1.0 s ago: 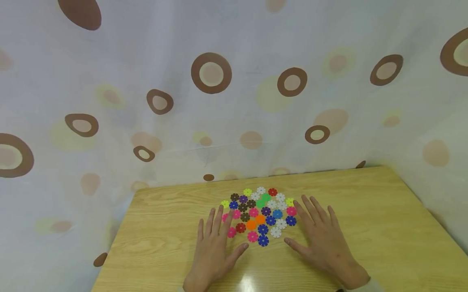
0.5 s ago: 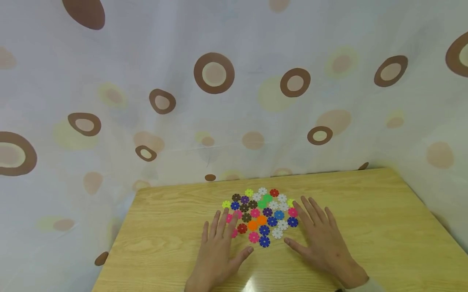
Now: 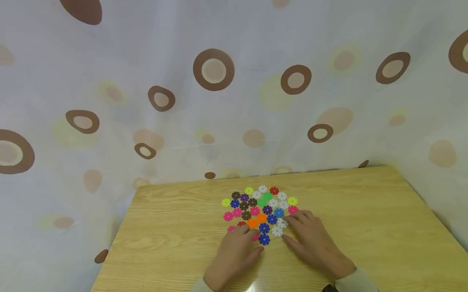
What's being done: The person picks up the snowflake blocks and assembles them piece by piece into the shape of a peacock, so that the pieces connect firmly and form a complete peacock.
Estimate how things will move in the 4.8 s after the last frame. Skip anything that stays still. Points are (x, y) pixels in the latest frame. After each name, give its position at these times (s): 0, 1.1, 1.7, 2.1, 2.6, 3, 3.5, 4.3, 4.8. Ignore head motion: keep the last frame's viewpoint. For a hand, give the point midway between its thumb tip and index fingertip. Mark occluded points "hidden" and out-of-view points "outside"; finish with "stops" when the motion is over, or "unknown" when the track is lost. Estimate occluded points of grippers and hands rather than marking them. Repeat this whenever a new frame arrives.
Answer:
dark blue snowflake block: (265, 239) (266, 238) (266, 239) (260, 240) (262, 251) (261, 253) (261, 251) (257, 241) (255, 234)
white snowflake block: (277, 231) (277, 235) (275, 238) (270, 237) (269, 247) (266, 250) (265, 248) (257, 231) (254, 224)
white snowflake block: (282, 223) (282, 223) (282, 223) (282, 223) (282, 223) (282, 223) (282, 223) (286, 230) (276, 237)
left hand: (265, 236) (269, 235) (271, 238) (265, 238) (266, 247) (264, 248) (262, 246) (259, 236) (259, 233)
right hand: (286, 223) (279, 233) (278, 234) (274, 234) (275, 244) (272, 247) (270, 245) (287, 229) (278, 235)

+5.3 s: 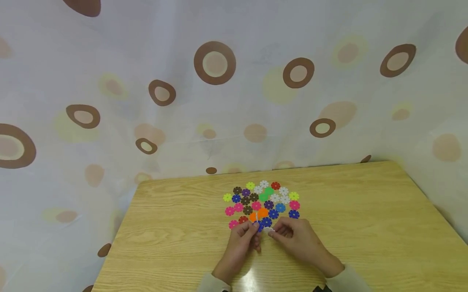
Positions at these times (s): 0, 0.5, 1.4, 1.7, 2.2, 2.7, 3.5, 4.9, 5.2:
dark blue snowflake block: (260, 226) (260, 228) (259, 228) (264, 228) (271, 225) (267, 226) stops
white snowflake block: (257, 217) (259, 218) (257, 218) (264, 219) (271, 215) (267, 217) (268, 217) stops
pink snowflake block: (233, 225) (233, 225) (233, 225) (233, 225) (233, 224) (233, 223) (252, 227) (257, 231) (259, 233)
left hand: (264, 226) (266, 227) (264, 228) (268, 231) (249, 220) (240, 222) (259, 225) (264, 229) (267, 231)

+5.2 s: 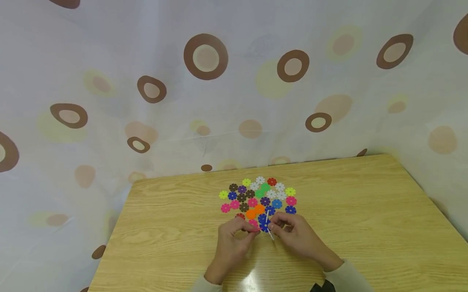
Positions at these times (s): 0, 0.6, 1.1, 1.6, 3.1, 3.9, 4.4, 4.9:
dark blue snowflake block: (265, 226) (264, 226) (262, 225) (261, 230) (259, 230) (258, 230) (259, 232) (260, 236)
white snowflake block: (267, 217) (266, 217) (266, 217) (259, 220) (259, 221) (258, 221) (258, 223) (259, 227)
white snowflake block: (271, 234) (269, 234) (269, 235) (261, 239) (261, 241) (259, 241) (260, 241) (261, 245)
dark blue snowflake block: (291, 209) (291, 209) (291, 209) (291, 209) (289, 219) (274, 221) (272, 221) (268, 227)
right hand: (273, 225) (272, 225) (271, 226) (268, 229) (291, 217) (278, 220) (276, 221) (275, 226)

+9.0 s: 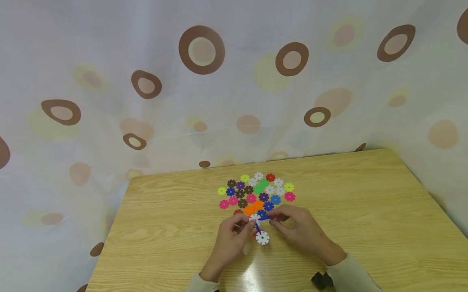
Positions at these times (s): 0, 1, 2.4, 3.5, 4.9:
white snowflake block: (263, 238) (261, 242) (266, 225) (269, 228) (271, 234)
pink snowflake block: (255, 235) (253, 242) (253, 233) (259, 236) (260, 243)
dark blue snowflake block: (266, 217) (267, 223) (271, 213) (268, 220) (266, 227)

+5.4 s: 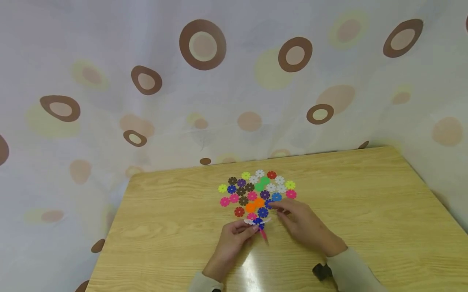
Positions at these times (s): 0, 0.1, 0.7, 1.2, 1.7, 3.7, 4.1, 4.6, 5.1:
dark blue snowflake block: (259, 224) (255, 221) (252, 219) (250, 218) (252, 220) (265, 235) stops
white snowflake block: (249, 221) (246, 220) (243, 219) (241, 218) (242, 221) (256, 216) (262, 217) (263, 219) (264, 221)
white snowflake block: (267, 221) (263, 217) (260, 214) (257, 212) (258, 214) (274, 240) stops
pink snowflake block: (263, 234) (260, 231) (259, 227) (256, 226) (257, 229) (261, 245) stops
dark blue snowflake block: (260, 216) (256, 212) (252, 210) (249, 209) (251, 210) hidden (272, 229) hidden hidden
dark blue snowflake block: (263, 213) (263, 213) (269, 226) (262, 219) (262, 221) (269, 245) stops
left hand: (263, 225) (260, 222) (257, 221) (256, 219) (257, 222) (268, 233) stops
right hand: (275, 208) (273, 209) (271, 223) (268, 218) (267, 220) (259, 211) (264, 216) stops

